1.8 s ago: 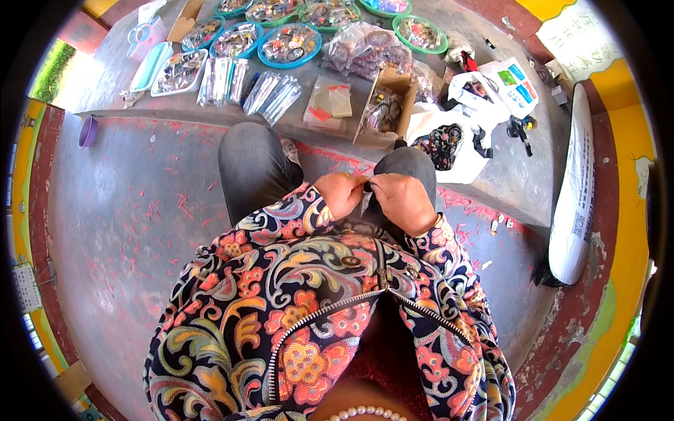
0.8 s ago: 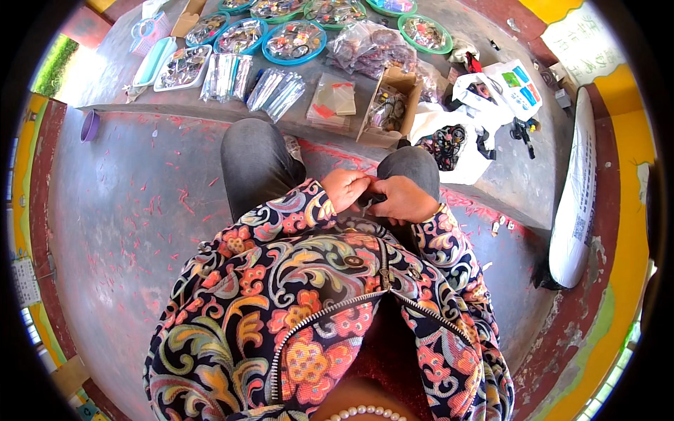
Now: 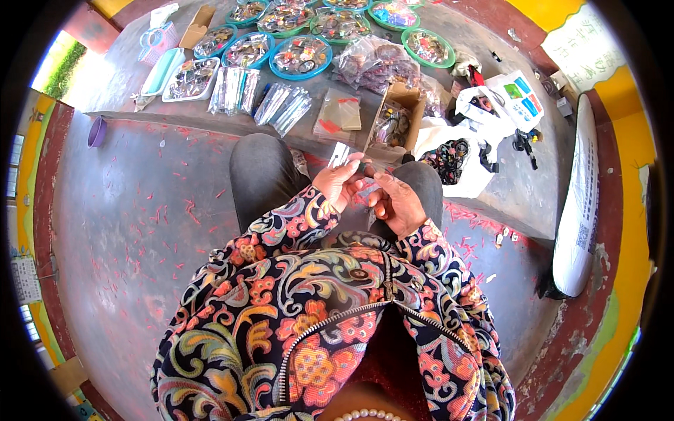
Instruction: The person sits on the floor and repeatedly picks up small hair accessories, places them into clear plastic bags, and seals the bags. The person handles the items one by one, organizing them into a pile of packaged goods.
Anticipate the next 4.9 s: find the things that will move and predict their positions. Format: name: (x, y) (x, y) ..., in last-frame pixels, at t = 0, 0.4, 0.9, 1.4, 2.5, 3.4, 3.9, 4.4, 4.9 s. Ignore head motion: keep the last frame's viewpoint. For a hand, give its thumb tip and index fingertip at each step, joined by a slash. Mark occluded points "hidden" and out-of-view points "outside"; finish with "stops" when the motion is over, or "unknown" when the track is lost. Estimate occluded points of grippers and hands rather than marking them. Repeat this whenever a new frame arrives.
small clear plastic bag: (351, 169) (357, 163) (357, 164) (358, 166) (362, 175) (352, 164) (380, 174) (380, 182) (380, 172)
dark hair tie with green bead: (370, 172) (368, 173) (369, 174) (367, 173) (366, 179) (355, 168) (377, 174) (379, 183) (380, 176)
left hand: (355, 163)/(363, 156) (353, 164)/(364, 160) (355, 167)/(364, 160) (358, 172)/(364, 161) (361, 175)/(368, 169) (342, 158)/(347, 155) (361, 169)/(366, 160) (378, 192)/(382, 183) (374, 183)/(378, 182)
right hand: (383, 174)/(371, 176) (383, 182)/(366, 175) (386, 186)/(368, 174) (388, 188)/(366, 179) (380, 195)/(361, 186) (397, 181)/(392, 172) (396, 174)/(391, 172) (389, 180)/(385, 180) (388, 184)/(386, 185)

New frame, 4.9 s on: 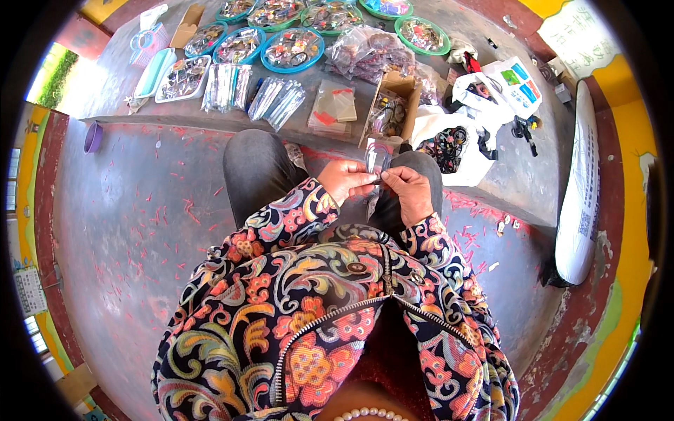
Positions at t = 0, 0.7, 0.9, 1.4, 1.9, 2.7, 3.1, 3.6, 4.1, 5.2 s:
small clear plastic bag: (377, 162) (375, 166) (375, 171) (377, 172) (379, 178) (375, 179) stops
right hand: (386, 174)/(384, 176) (382, 179)/(381, 183) (383, 183)/(382, 184) (396, 173)/(396, 161) (393, 176)/(392, 169) (387, 178)/(385, 172) (387, 176)/(389, 170) (390, 178)/(389, 171) (392, 180)/(390, 172) (384, 180)/(383, 177)

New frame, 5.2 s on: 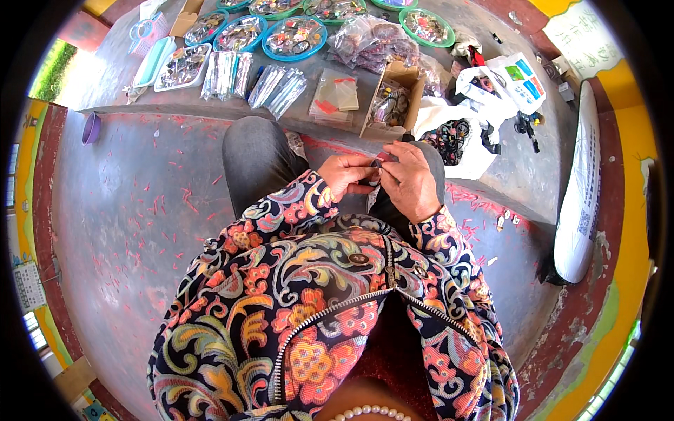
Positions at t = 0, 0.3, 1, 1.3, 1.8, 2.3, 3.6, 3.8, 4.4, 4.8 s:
dark hair tie with green bead: (376, 168) (376, 169) hidden hidden hidden hidden (371, 169) (370, 168) (371, 174) (369, 182)
left hand: (371, 169)/(380, 164) (371, 169)/(380, 167) (366, 160)/(370, 166) (368, 160)/(372, 165) (369, 161)/(372, 165) (370, 163)/(375, 167) (365, 157)/(373, 156) stops
right hand: (388, 171)/(387, 168) (387, 171)/(386, 170) (382, 179)/(380, 165) (382, 177)/(380, 166) (380, 178)/(377, 170) (381, 179)/(379, 175) (391, 160)/(396, 147) (380, 169)/(380, 160) (383, 168)/(380, 164) (381, 168)/(380, 168)

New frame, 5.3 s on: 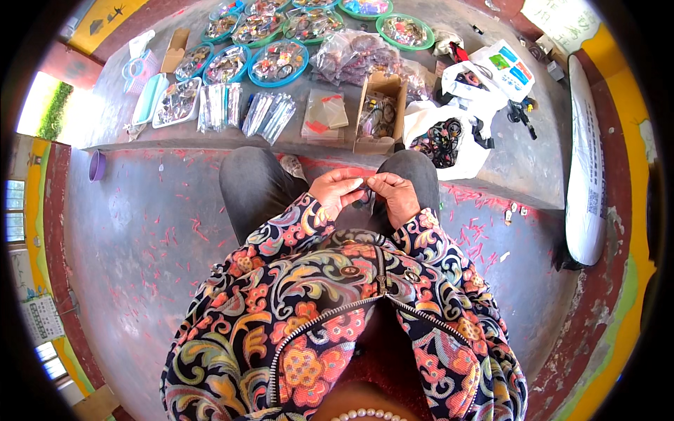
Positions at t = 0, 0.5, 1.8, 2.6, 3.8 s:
right hand: (371, 180)/(370, 181) (371, 180)/(370, 182) (379, 175)/(376, 178) (383, 171)/(379, 178) (371, 184)/(370, 179)

